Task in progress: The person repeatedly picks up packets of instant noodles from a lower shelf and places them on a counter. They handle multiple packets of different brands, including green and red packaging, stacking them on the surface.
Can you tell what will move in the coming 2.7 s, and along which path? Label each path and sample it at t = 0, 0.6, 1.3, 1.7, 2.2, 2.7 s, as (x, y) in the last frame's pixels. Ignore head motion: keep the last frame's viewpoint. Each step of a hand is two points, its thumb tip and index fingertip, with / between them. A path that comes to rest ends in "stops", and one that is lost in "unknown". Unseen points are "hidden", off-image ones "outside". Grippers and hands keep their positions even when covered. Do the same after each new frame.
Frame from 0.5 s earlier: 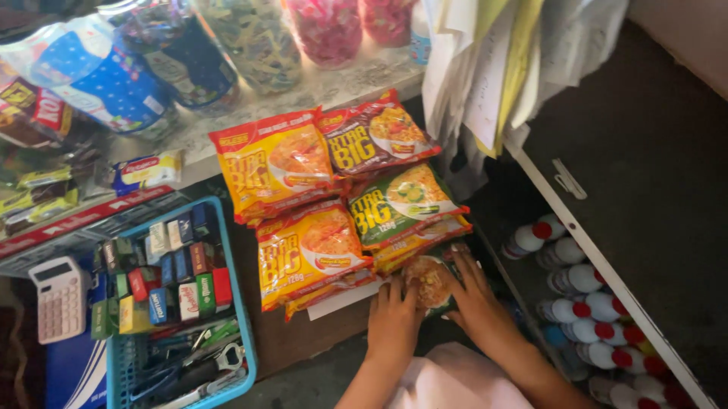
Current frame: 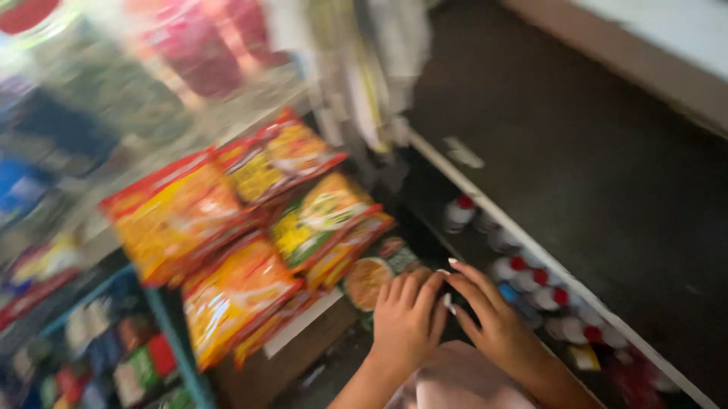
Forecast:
red Pancit Canton noodle packet: hidden outside outside outside (431, 288) (377, 283)
left hand: (437, 298)/(430, 268) outside outside outside (419, 305)/(388, 281) (392, 323)/(367, 284)
right hand: (455, 313)/(450, 273) outside outside outside (469, 285)/(455, 259) (404, 271)/(394, 249)

